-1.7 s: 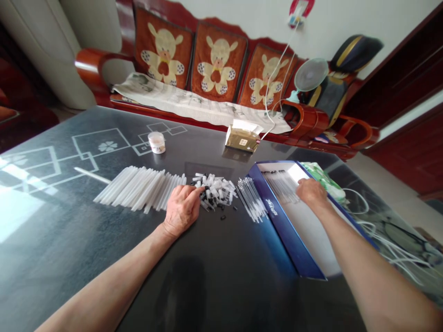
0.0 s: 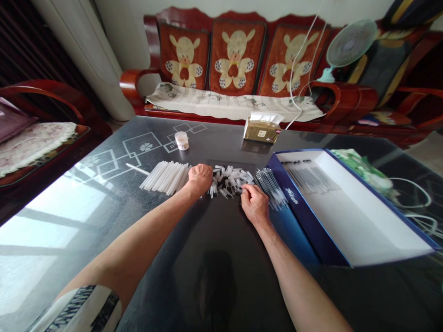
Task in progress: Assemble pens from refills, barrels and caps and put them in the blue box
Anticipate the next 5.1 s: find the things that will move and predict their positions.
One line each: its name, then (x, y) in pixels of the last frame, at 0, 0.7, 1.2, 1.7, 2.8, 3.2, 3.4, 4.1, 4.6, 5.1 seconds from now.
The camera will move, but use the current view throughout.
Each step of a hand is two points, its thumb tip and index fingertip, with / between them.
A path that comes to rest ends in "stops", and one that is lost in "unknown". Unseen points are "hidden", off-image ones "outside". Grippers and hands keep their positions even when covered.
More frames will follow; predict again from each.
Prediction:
translucent pen barrel: hidden (208, 178) (222, 183) (237, 187) (221, 184) (219, 185) (217, 187) (222, 189) stops
thin pen refill: hidden hidden hidden hidden hidden (256, 167) (242, 172) (237, 184) (231, 186) hidden
left hand: (210, 177)/(208, 174) (208, 184)/(214, 174) (216, 186)/(218, 187) (228, 193)/(231, 187) (224, 189)/(228, 181) (224, 188)/(229, 179) (225, 188)/(225, 183) (228, 190)/(226, 188) (226, 191)/(227, 189) (227, 193)/(231, 184)
right hand: (245, 190)/(240, 188) (246, 190)/(240, 188) (251, 187)/(245, 185) (252, 189)/(245, 185) (261, 190)/(265, 191) (257, 175)/(258, 170) (246, 181)/(245, 173) (255, 178)/(249, 180) (241, 183)/(236, 182) (238, 185)/(239, 184)

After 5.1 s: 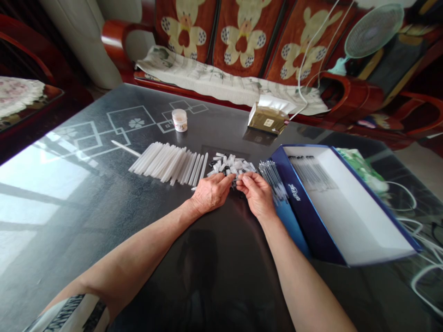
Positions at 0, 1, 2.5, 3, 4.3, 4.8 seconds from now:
left hand: (230, 185)/(234, 175) (230, 184)/(232, 180) (233, 188)/(232, 187) (233, 189)/(232, 188) (234, 191)/(232, 190) (237, 192)/(240, 182)
right hand: (243, 178)/(244, 176) (239, 185)/(234, 180) (237, 186)/(234, 184) (239, 187)/(237, 186) (238, 184)/(240, 197) (244, 181)/(241, 188)

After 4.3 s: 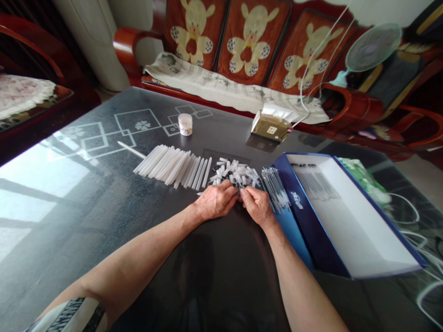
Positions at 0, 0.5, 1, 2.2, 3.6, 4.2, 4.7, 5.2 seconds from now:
translucent pen barrel: (228, 190) (234, 187) (226, 173) (230, 179) (230, 184) (236, 186) stops
small pen tip: (239, 191) (245, 189) (232, 196) hidden hidden hidden hidden hidden
translucent pen cap: hidden hidden hidden hidden (254, 180) (247, 184) (245, 185) (242, 187)
left hand: (237, 197)/(235, 195) (241, 198)/(244, 188) (232, 178)/(233, 179) (230, 182)/(232, 177) (235, 190)/(237, 182) (236, 190)/(237, 184) (237, 191)/(234, 190) (235, 191)/(231, 191)
right hand: (242, 190)/(243, 203) (247, 187)/(244, 194) (233, 198)/(232, 202) (247, 195)/(243, 194) (257, 180)/(260, 178) (253, 184)/(251, 175) (250, 185)/(248, 180) unknown

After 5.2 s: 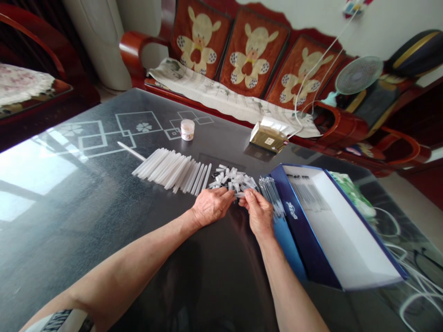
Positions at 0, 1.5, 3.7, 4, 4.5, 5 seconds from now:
translucent pen barrel: (235, 196) (322, 189) hidden hidden hidden hidden
left hand: (234, 198)/(230, 198) (228, 195)/(239, 187) unknown

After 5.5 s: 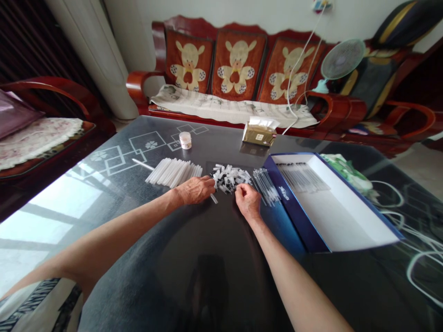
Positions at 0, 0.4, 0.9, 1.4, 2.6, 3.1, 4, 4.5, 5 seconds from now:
translucent pen barrel: (213, 196) (223, 179) (220, 180) (216, 181) (214, 181) (217, 182) stops
thin pen refill: hidden hidden hidden (264, 176) (250, 172) (234, 178) (231, 176) hidden hidden
left hand: (210, 193)/(209, 195) (224, 180)/(230, 177) (228, 179)/(229, 173) (228, 180)/(228, 175) (228, 181)/(226, 181) (229, 183)/(228, 181) (226, 181)/(232, 173) (225, 180)/(230, 172) (227, 181)/(230, 179)
right hand: (239, 188)/(236, 189) (248, 185)/(244, 183) (248, 187)/(245, 185) (264, 179)/(262, 176) (255, 168)/(250, 172) (242, 172)/(237, 177) (235, 177)/(233, 177) (241, 185)/(236, 182) (234, 181)/(232, 177)

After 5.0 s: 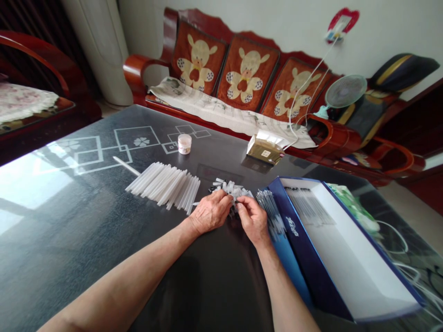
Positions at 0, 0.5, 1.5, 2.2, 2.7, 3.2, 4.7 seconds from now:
translucent pen barrel: (220, 201) (222, 199) (223, 203) (224, 203) (224, 203) (230, 189) (229, 190)
small pen tip: (236, 202) (235, 200) (237, 205) (237, 205) (237, 206) (246, 200) hidden
left hand: (231, 205)/(233, 202) (231, 205)/(232, 201) (233, 208)/(234, 203) (234, 210)/(234, 205) (234, 210)/(235, 206) (226, 191)/(225, 193) (228, 199)/(230, 191)
right hand: (239, 205)/(237, 200) (239, 206)/(236, 202) (238, 207)/(237, 205) (241, 205)/(238, 215) (240, 205)/(238, 217) (253, 202)/(245, 204) (250, 198)/(245, 190)

